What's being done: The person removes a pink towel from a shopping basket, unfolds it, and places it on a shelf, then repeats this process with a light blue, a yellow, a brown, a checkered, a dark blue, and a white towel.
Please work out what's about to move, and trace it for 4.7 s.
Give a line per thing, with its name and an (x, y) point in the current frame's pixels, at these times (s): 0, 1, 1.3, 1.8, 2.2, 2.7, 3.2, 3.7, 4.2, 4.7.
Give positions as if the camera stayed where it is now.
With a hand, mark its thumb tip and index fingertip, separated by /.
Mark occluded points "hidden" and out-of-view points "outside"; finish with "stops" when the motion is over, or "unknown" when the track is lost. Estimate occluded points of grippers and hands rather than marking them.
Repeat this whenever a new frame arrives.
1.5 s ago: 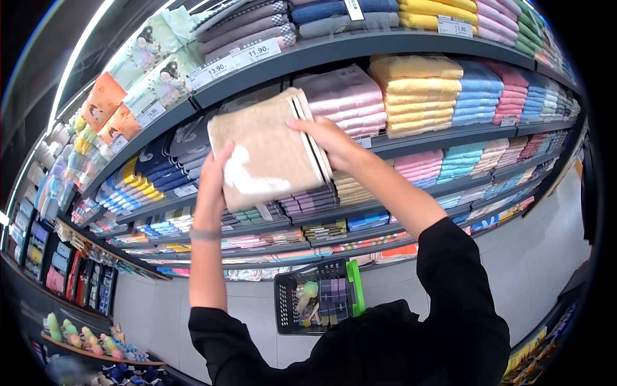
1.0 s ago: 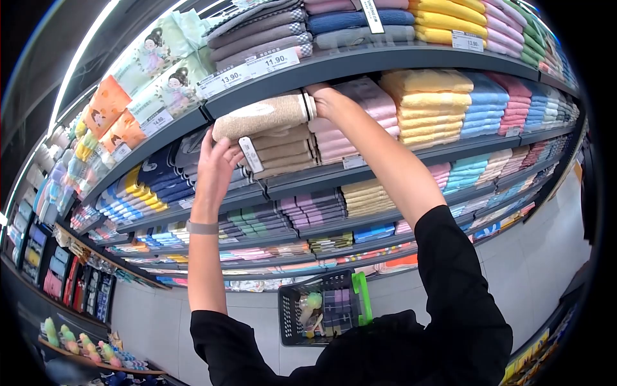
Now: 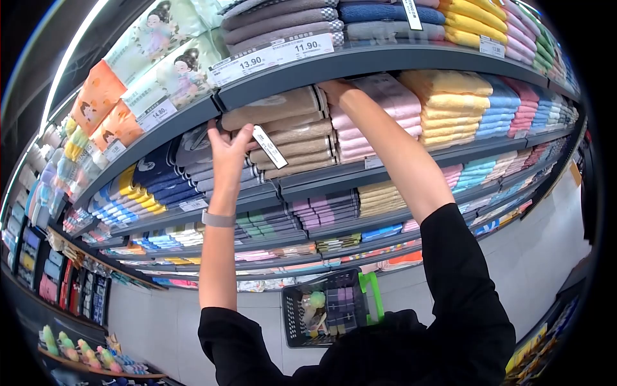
left hand: (249, 125)/(224, 112) (247, 125)/(235, 122) (265, 123)/(266, 125) (234, 123)/(234, 121) (243, 122)/(240, 118) (242, 119)/(230, 111) (241, 118)/(238, 109) (243, 113)/(239, 112) (246, 118)/(239, 114) (264, 177)/(260, 171)
right hand: (300, 65)/(303, 67) (291, 96)/(287, 92) (290, 89)/(287, 88) (299, 96)/(291, 91) (297, 111)/(291, 98) (321, 105)/(304, 81) (314, 100)/(306, 83) (308, 98)/(314, 83) (325, 100)/(328, 90) (341, 162)/(340, 150)

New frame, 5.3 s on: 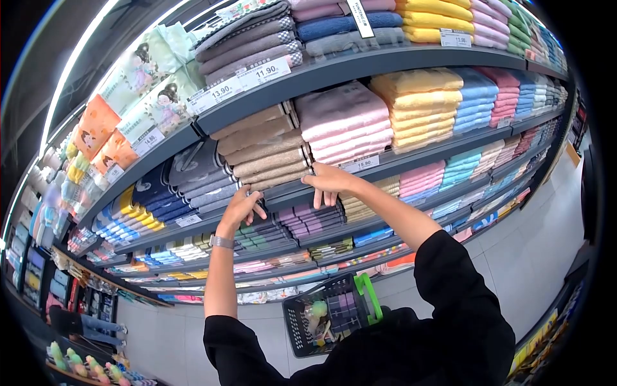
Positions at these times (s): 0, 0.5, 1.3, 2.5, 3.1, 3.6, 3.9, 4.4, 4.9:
black shopping basket with green handle: (324, 316) (324, 316) (319, 316) (335, 317) (329, 319) (310, 320) (306, 320) (310, 317) (312, 316)
left hand: (258, 194)/(250, 186) (258, 195)/(255, 194) (328, 374)/(328, 376) (346, 372)/(348, 371) (346, 374)/(349, 374) (324, 342)/(329, 340) (320, 331)/(323, 332) (326, 318)/(320, 319) (331, 307)/(331, 308)
right hand: (308, 180)/(317, 169) (312, 179)/(316, 179) (375, 302)/(377, 300) (377, 299)/(380, 303) (368, 300)/(372, 304) (355, 305)/(359, 311) stops

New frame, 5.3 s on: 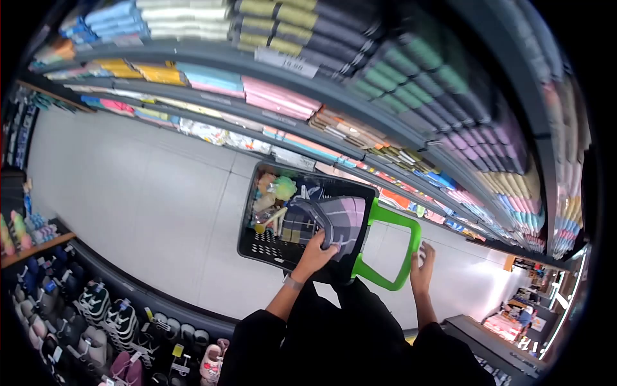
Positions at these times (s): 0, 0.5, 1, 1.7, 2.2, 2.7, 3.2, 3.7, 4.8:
purple and gray checkered towel: (333, 224) (369, 253) (374, 268) (407, 267) (418, 264) (425, 265) (395, 266) (389, 233) (403, 221)
left hand: (336, 246)/(337, 236) (400, 343)/(409, 326) (419, 358)/(435, 341) (464, 310)/(456, 284) (509, 313)/(520, 304) (510, 299)/(508, 293) (504, 269)/(516, 232) (417, 287)/(414, 259) (489, 275)/(487, 242)
right hand: (417, 254)/(425, 243) (440, 258)/(416, 246) (452, 277)/(431, 265) (495, 309)/(495, 287) (497, 290)/(490, 277) (527, 291)/(529, 269) (495, 304)/(473, 282) (476, 290)/(463, 266) (500, 265)/(486, 249)

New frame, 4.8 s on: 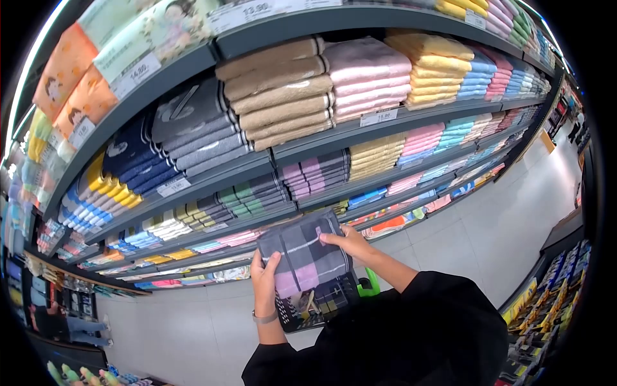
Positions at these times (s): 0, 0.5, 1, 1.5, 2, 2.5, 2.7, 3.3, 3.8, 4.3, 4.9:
purple and gray checkered towel: (304, 254) (313, 193) (307, 186) (304, 179) (308, 170) (309, 168) (306, 168) (304, 173) (308, 172) (310, 164) (310, 164)
left hand: (278, 253)/(274, 242) (288, 181)/(285, 178) (274, 167)/(270, 164) (267, 164)/(262, 157) unknown
right hand: (323, 237)/(322, 234) (339, 163)/(329, 165) (327, 143)/(318, 149) (334, 124)/(330, 125) (338, 131)/(331, 132) (346, 148)/(338, 152) (344, 146)/(334, 148) (341, 146)/(334, 151) (337, 153)/(330, 164) (344, 150)/(337, 154) (365, 260)/(365, 254)

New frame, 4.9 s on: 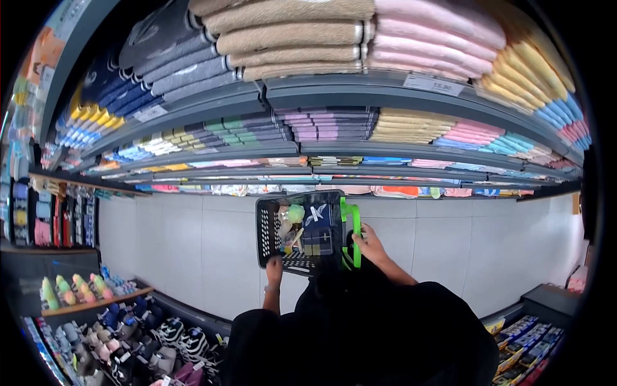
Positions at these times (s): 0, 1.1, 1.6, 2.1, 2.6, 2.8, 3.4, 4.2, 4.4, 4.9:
yellow and gray checkered towel: (317, 242) (317, 242) (317, 242) (317, 242) (317, 242) (317, 242) (313, 250) (305, 234) (285, 225) (300, 222)
black shopping basket with green handle: (302, 232) (263, 250) (271, 266) (263, 257) (220, 237) (216, 232) (231, 219) (230, 226) (234, 245) (234, 245)
left hand: (278, 257)/(281, 260) (265, 288)/(270, 289) (290, 310)/(294, 310) (287, 327)/(290, 325) (244, 279)/(249, 279) (235, 251)/(239, 252) (272, 245)/(266, 245) (233, 233)/(237, 225) (206, 232)/(210, 222) (215, 251)/(219, 237)
right hand: (356, 235)/(360, 227) (335, 255)/(339, 262) (338, 265)/(343, 272) (311, 254)/(314, 260) (268, 243)/(272, 250) (267, 240)/(271, 248) (275, 240)/(276, 246) (268, 241)/(273, 242) (269, 236)/(278, 227) (263, 222)/(248, 224)

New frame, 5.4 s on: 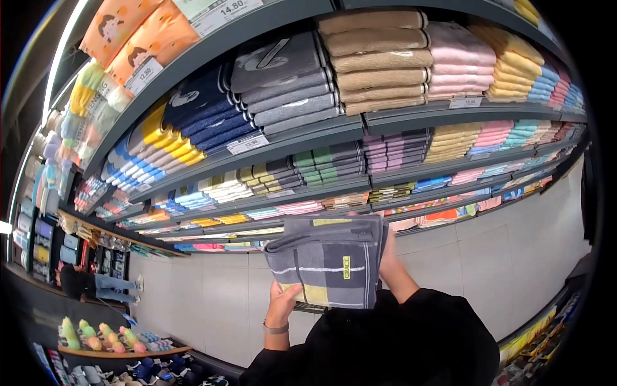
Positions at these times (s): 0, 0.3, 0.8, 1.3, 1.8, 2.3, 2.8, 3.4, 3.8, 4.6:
yellow and gray checkered towel: (326, 264) (322, 254) (315, 255) (307, 256) (302, 254) (297, 252) (276, 221) (268, 176) (267, 172) (261, 171)
left hand: (299, 285)/(292, 267) (291, 267)/(287, 258) (273, 267)/(275, 257) (265, 236)/(264, 232) (262, 243)/(264, 239) (259, 242)/(260, 233) (241, 229)/(240, 219) (235, 162)/(235, 159) (238, 155)/(236, 152) (232, 210)/(236, 204)
right hand: (385, 214)/(354, 214) (339, 231)/(315, 234) (318, 228)/(299, 233) (309, 230)/(293, 236) (322, 219)/(306, 224) (291, 239)/(296, 226) (269, 206)/(272, 200) (274, 152)/(280, 153) (281, 171)/(285, 156) (320, 217)/(318, 208)

